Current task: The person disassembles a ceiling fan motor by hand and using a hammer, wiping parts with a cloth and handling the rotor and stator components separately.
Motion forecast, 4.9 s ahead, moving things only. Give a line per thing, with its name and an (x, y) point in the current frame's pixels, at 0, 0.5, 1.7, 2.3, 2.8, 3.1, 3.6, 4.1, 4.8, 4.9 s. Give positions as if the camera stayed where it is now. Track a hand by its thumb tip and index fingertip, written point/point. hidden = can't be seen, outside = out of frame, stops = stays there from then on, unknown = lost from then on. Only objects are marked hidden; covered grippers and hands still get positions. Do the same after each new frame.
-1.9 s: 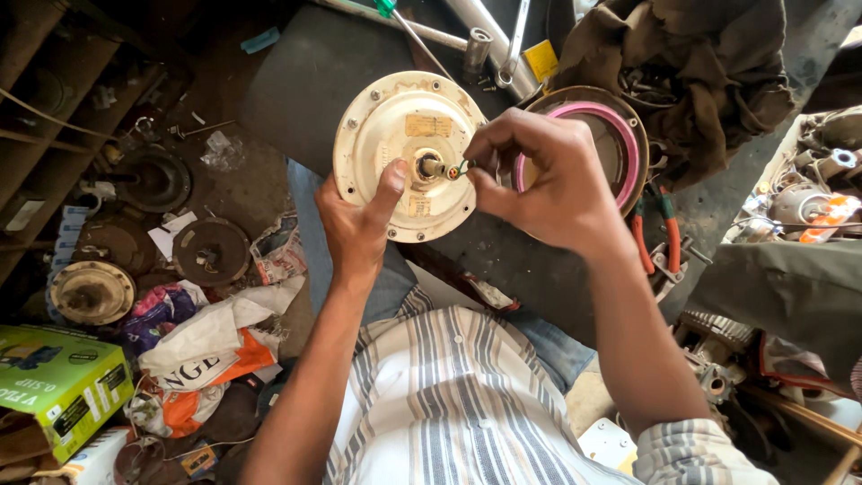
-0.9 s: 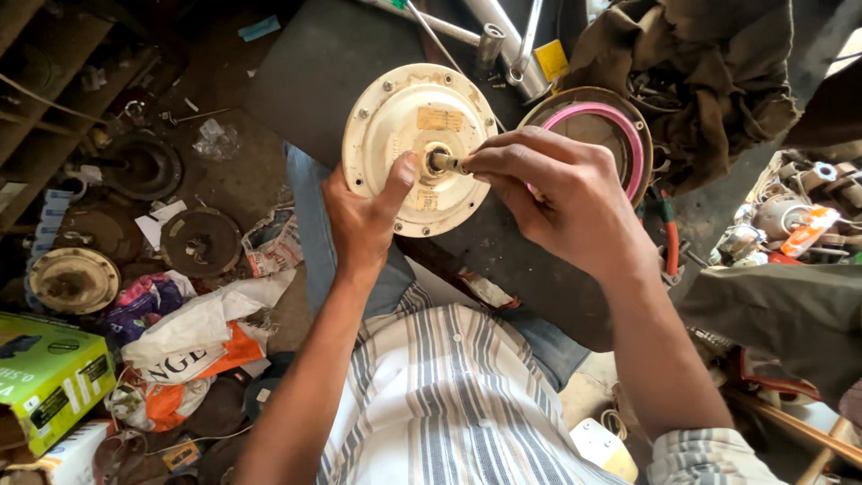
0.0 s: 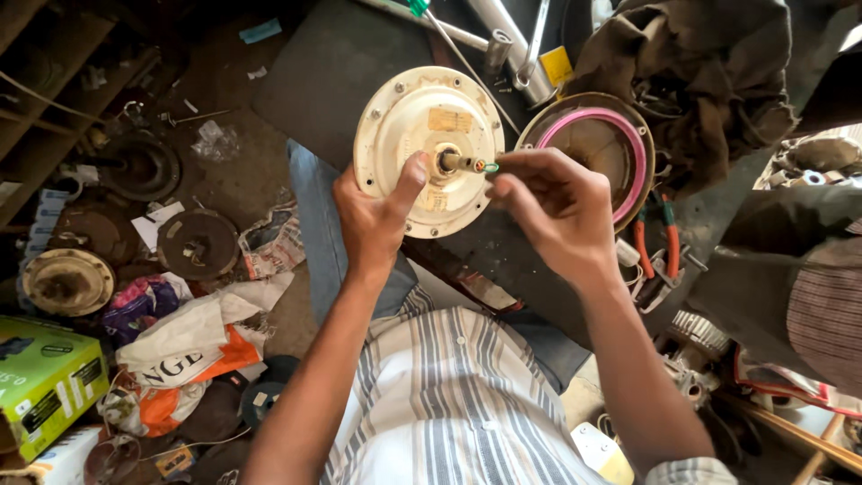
left hand: (423, 159)/(412, 141) (425, 158)/(413, 140) (415, 139)/(409, 121) (414, 137)/(408, 122) (418, 141)/(411, 125) (421, 139)/(413, 122) (423, 139)/(416, 126) (425, 140)/(414, 123) (429, 142)/(420, 130) (430, 141)/(421, 129)
right hand: (498, 179)/(499, 160) (495, 165)/(496, 160) (476, 157)/(480, 115) (474, 153)/(478, 137) (484, 149)/(484, 133) (482, 146)/(492, 137) (496, 139)/(484, 133) (485, 156)/(481, 149) (495, 163)/(497, 147) (494, 160)/(498, 145)

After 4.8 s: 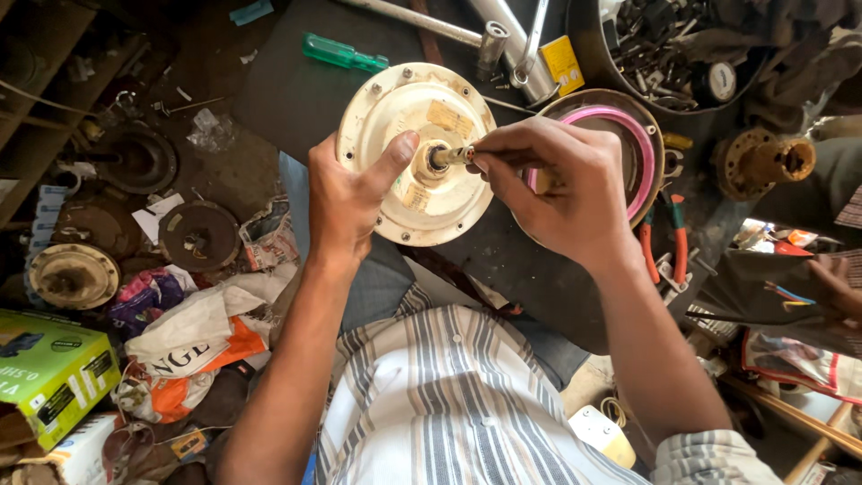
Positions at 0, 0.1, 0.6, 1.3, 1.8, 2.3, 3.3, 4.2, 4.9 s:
cream fan motor housing with shaft and stator: (418, 154) (417, 153) (416, 152) (415, 157) (412, 151) (414, 152) (413, 141) (415, 142) (411, 136)
right hand: (484, 160)/(485, 143) (482, 157)/(487, 141) (487, 185)/(474, 146) (483, 165)/(472, 148) (478, 168)/(474, 147) (482, 170)/(482, 144) (485, 193)/(478, 146) (465, 170)/(453, 155) (485, 121)/(442, 145)

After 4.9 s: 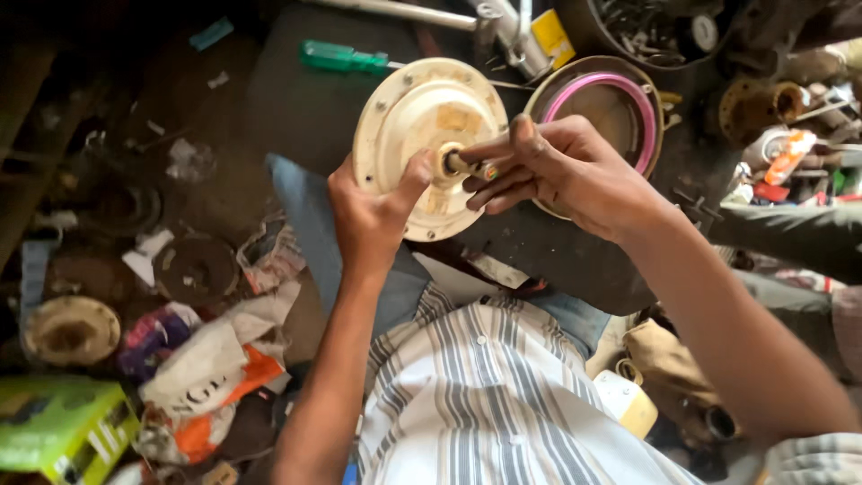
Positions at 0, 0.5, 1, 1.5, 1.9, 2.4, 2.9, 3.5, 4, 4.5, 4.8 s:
cream fan motor housing with shaft and stator: (431, 150) (435, 145) (452, 151) (521, 158) (518, 127) (534, 150) (544, 136) (538, 106) (550, 102) (544, 140) (544, 141)
left hand: (428, 157)/(415, 135) (437, 158)/(416, 140) (459, 152)/(442, 132) (536, 182)/(529, 97) (529, 169)/(516, 93) (521, 173)/(510, 65) (547, 159)/(556, 74) (552, 134)/(541, 52) (556, 132)/(561, 70) (543, 148)/(535, 80) (551, 149)/(553, 47)
right hand: (520, 131)/(469, 157) (492, 176)/(469, 170) (506, 192)/(491, 178) (549, 194)/(542, 69) (575, 155)/(530, 74) (667, 148)/(564, 77) (680, 148)/(557, 72) (686, 97)/(547, 44) (664, 93)/(558, 63) (678, 105)/(554, 50) (645, 110)/(549, 45)

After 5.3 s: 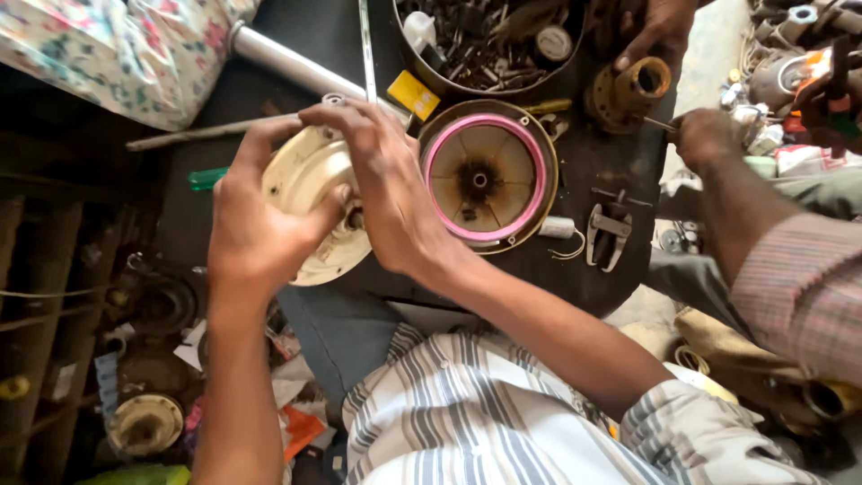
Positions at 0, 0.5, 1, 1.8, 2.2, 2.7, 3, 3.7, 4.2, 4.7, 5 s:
cream fan motor housing with shaft and stator: (323, 202) (335, 199) (374, 136) (368, 168) (361, 180) (355, 210) (353, 200) (345, 201) (358, 198) (339, 207) (307, 227)
hammer with black-wrapped handle: hidden hidden hidden hidden hidden hidden hidden hidden outside outside (606, 221)
left hand: (344, 192)/(302, 125) (350, 190)/(306, 119) (397, 152)/(370, 80) (386, 191)/(375, 116) (380, 207)/(359, 130) (378, 223)/(345, 158) (381, 215)/(353, 146) (373, 208)/(347, 143) (383, 212)/(353, 146) (360, 220)/(332, 162) (328, 210)/(288, 146)
right hand: (359, 152)/(321, 122) (422, 23)/(343, 63) outside (438, 161)/(438, 133) (405, 169)/(363, 114) (401, 186)/(352, 138) (396, 194)/(356, 129) outside outside outside (538, 183)/(538, 156)

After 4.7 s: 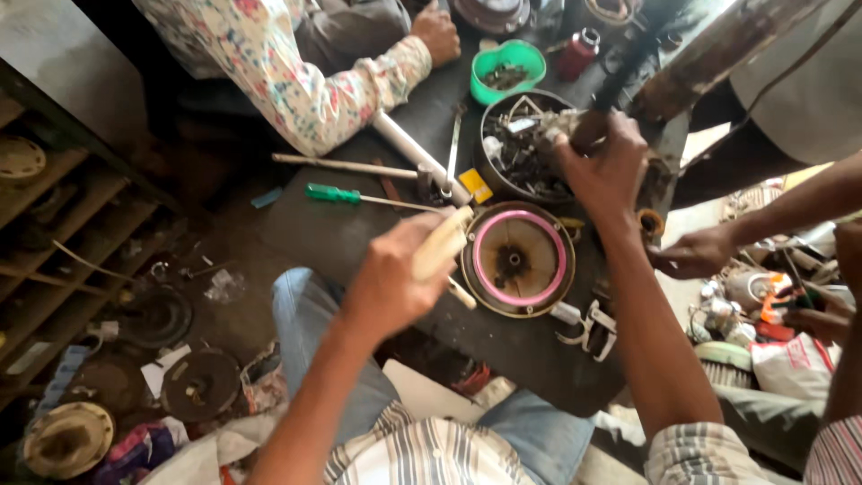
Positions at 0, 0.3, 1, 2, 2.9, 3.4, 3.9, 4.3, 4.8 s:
cream fan motor housing with shaft and stator: (440, 247) (410, 253) (417, 246) (414, 236) (420, 236) (457, 246) (445, 323) (454, 299) (455, 298)
hammer with black-wrapped handle: (603, 101) (630, 330) (575, 421) (506, 334) (498, 335) (566, 349) (593, 385) (595, 354) (593, 329)
left hand: (450, 261)/(450, 214) (431, 246)/(424, 193) (430, 237)/(418, 188) (434, 221)/(423, 180) (442, 227)/(436, 185) (468, 260)/(471, 214) (478, 348)/(503, 323) (464, 329)/(461, 266) (464, 320)/(459, 281)
right hand: (562, 137)/(586, 129) (580, 286)/(589, 264) (583, 405)/(561, 372) (490, 297)/(503, 275) (485, 298)/(477, 278) (564, 308)/(554, 317) (589, 339)/(612, 315) (580, 332)/(613, 310) (584, 315)/(615, 299)

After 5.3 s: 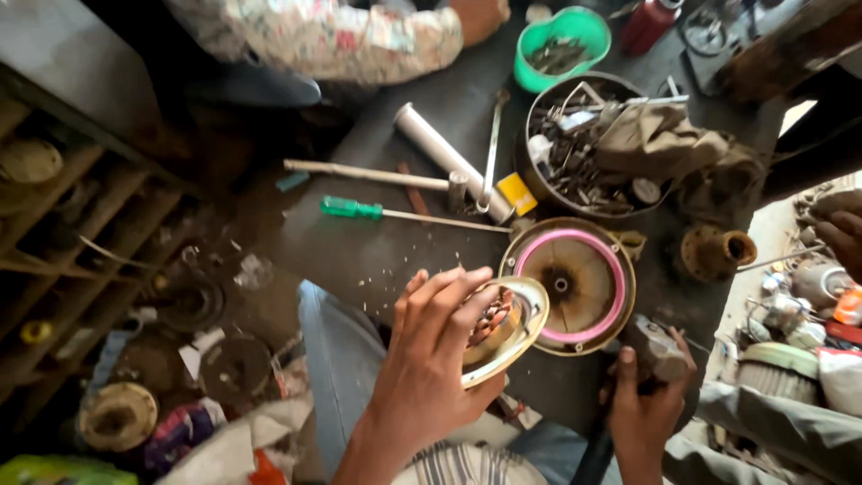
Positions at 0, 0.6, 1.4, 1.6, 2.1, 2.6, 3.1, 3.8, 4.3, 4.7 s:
cream fan motor housing with shaft and stator: (496, 331) (479, 340) (475, 357) (477, 363) (482, 365) (483, 365) (481, 370) (479, 374) (481, 369) (485, 361)
left hand: (499, 366)/(490, 295) (511, 392)/(500, 303) (488, 402)/(505, 362) (496, 402)/(514, 389) (500, 417)/(528, 401) (507, 412)/(529, 402) (503, 425)/(525, 412) (488, 446)/(510, 368) (487, 425)/(481, 420) (505, 409)/(485, 404)

